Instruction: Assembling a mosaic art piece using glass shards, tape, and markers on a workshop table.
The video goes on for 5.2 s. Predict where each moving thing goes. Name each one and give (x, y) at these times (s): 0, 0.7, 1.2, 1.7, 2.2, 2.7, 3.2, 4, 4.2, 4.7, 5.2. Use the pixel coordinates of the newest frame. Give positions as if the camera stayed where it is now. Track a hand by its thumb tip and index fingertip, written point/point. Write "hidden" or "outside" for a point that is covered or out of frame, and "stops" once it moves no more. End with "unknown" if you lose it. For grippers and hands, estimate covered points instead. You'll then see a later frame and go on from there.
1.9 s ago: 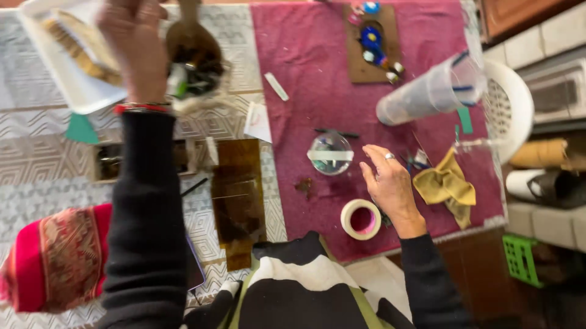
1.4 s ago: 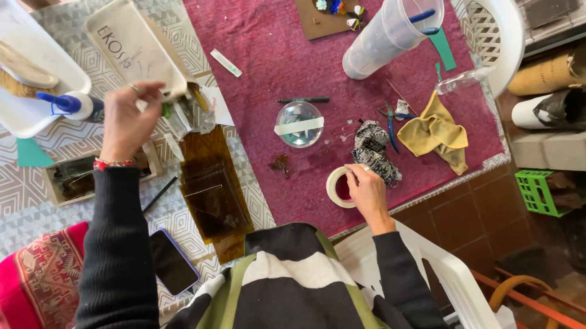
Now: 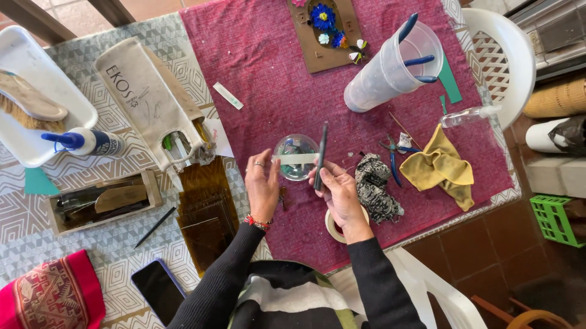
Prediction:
black marker pen: (321, 155) (271, 173) (271, 173) (273, 170) (243, 171) (267, 174) (281, 180) (309, 203) (333, 191) (330, 173) (315, 174)
black marker cap: hidden hidden hidden hidden (315, 204) (318, 190) (317, 185) (317, 210) (331, 199) (321, 176) (312, 179)
left hand: (280, 161)/(270, 150) (271, 174)/(284, 176) (271, 175)/(283, 181) (268, 163)/(280, 168) (229, 157)/(244, 158) (261, 172)/(275, 173) (281, 188)/(286, 180) (305, 207)/(305, 191) (293, 189)/(289, 168) (274, 167)/(272, 165) (272, 171)/(275, 171)
right hand: (322, 170)/(315, 163) (289, 197)/(281, 212) (291, 200)/(287, 216) (290, 195)/(284, 213) (314, 207)/(302, 209) (318, 198)/(309, 187) (321, 193)/(322, 180) (299, 208)/(303, 194) (313, 189)/(313, 190) (312, 163)/(309, 162) (297, 171)/(297, 169)

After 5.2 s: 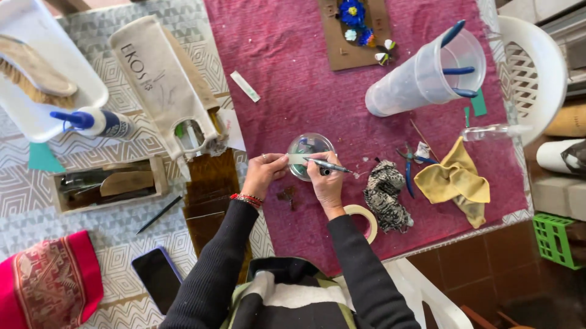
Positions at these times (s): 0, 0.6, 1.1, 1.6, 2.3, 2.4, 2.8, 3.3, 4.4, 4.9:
black marker pen: (329, 165) (317, 170) (315, 171) (317, 170) (320, 169) (320, 169) (322, 169) (323, 169) stops
right hand: (311, 161)/(311, 159) (300, 165)/(302, 162) (299, 166)/(302, 164) (301, 165)/(303, 162) (303, 164)/(306, 161) (303, 164)/(306, 162) (304, 165)/(308, 163) (306, 164)/(309, 161) (310, 164)/(313, 162) (312, 164)/(314, 163)

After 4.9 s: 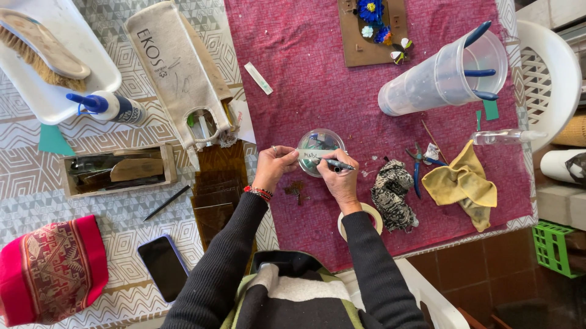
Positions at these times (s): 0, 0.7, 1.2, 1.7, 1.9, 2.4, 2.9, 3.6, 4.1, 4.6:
black marker pen: (338, 164) (337, 164) (340, 162) (355, 165) (350, 165) (309, 164) (301, 153) (312, 162) (314, 161) (353, 137)
black marker cap: hidden hidden hidden (358, 175) (353, 181) (344, 188) (344, 187) (336, 193) (331, 192) hidden
left hand: (295, 151)/(296, 152) (295, 151)/(296, 152) (295, 152)/(297, 152) (286, 157)/(284, 149) (307, 169)/(303, 146) (314, 167)/(315, 165) (304, 155)/(302, 155) (309, 158)/(308, 155) (315, 162)/(320, 158) (316, 159)/(310, 138)
right hand: (321, 158)/(324, 157) (320, 157)/(323, 155) (325, 159)/(329, 159) (339, 161)/(342, 161) (330, 170)/(332, 166) (323, 188)/(332, 178) (346, 196)/(350, 186) (332, 200)/(338, 184) (327, 196)/(332, 186) (352, 158)/(352, 154)

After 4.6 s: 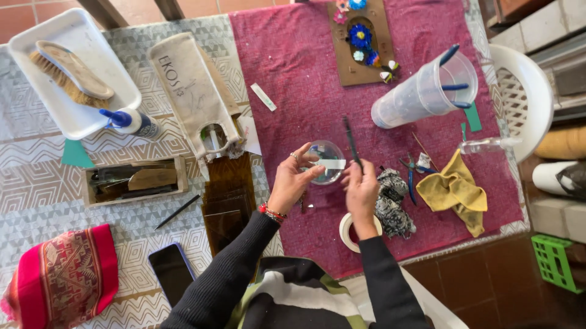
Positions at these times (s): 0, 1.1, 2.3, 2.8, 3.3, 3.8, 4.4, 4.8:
round clear plastic container with tape label: (323, 163) (328, 151) (309, 108) stops
beige EKOS canvas bag: (195, 94) (166, 64) (177, 74) (177, 74) (177, 74) (171, 71) (172, 55) (168, 46)
small white notepad: (249, 135) (249, 135) (324, 198) (318, 207) (281, 210) (213, 166) (183, 113) (201, 110)
blue-handled pliers: (413, 175) (413, 175) (413, 175) (431, 177) (439, 177) (322, 187) (278, 136) (220, 131)
left hand: (319, 164)/(313, 146) (210, 108)/(220, 101) (314, 192)/(309, 175) (317, 206)/(303, 183) (261, 194)/(272, 176) (190, 139)/(179, 125) (186, 81)/(196, 86) (199, 74)/(201, 90)
right hand: (352, 163)/(352, 161) (338, 166)/(334, 160) (336, 201)/(349, 185) (425, 183)/(432, 179) (436, 178)/(440, 174) (317, 169)/(297, 165) (279, 134)/(273, 128) (226, 123)/(212, 128)

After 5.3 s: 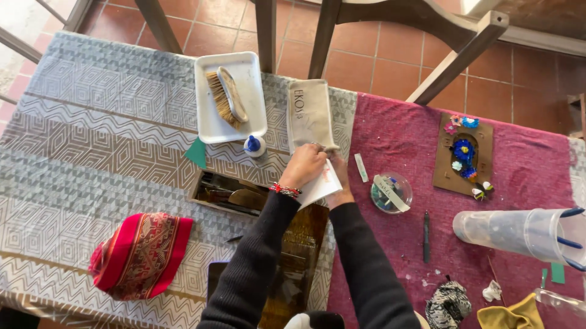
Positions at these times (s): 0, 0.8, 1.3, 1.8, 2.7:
beige EKOS canvas bag: (310, 116) (324, 115) (322, 137) stops
small white notepad: (321, 185) (312, 198) (392, 284) outside outside
left hand: (323, 155)/(324, 157) (319, 167)/(316, 167) (400, 248)/(397, 226) outside outside
right hand: (331, 150)/(320, 150) (317, 163)/(318, 156) (384, 289)/(375, 276) outside (358, 325)/(354, 315)

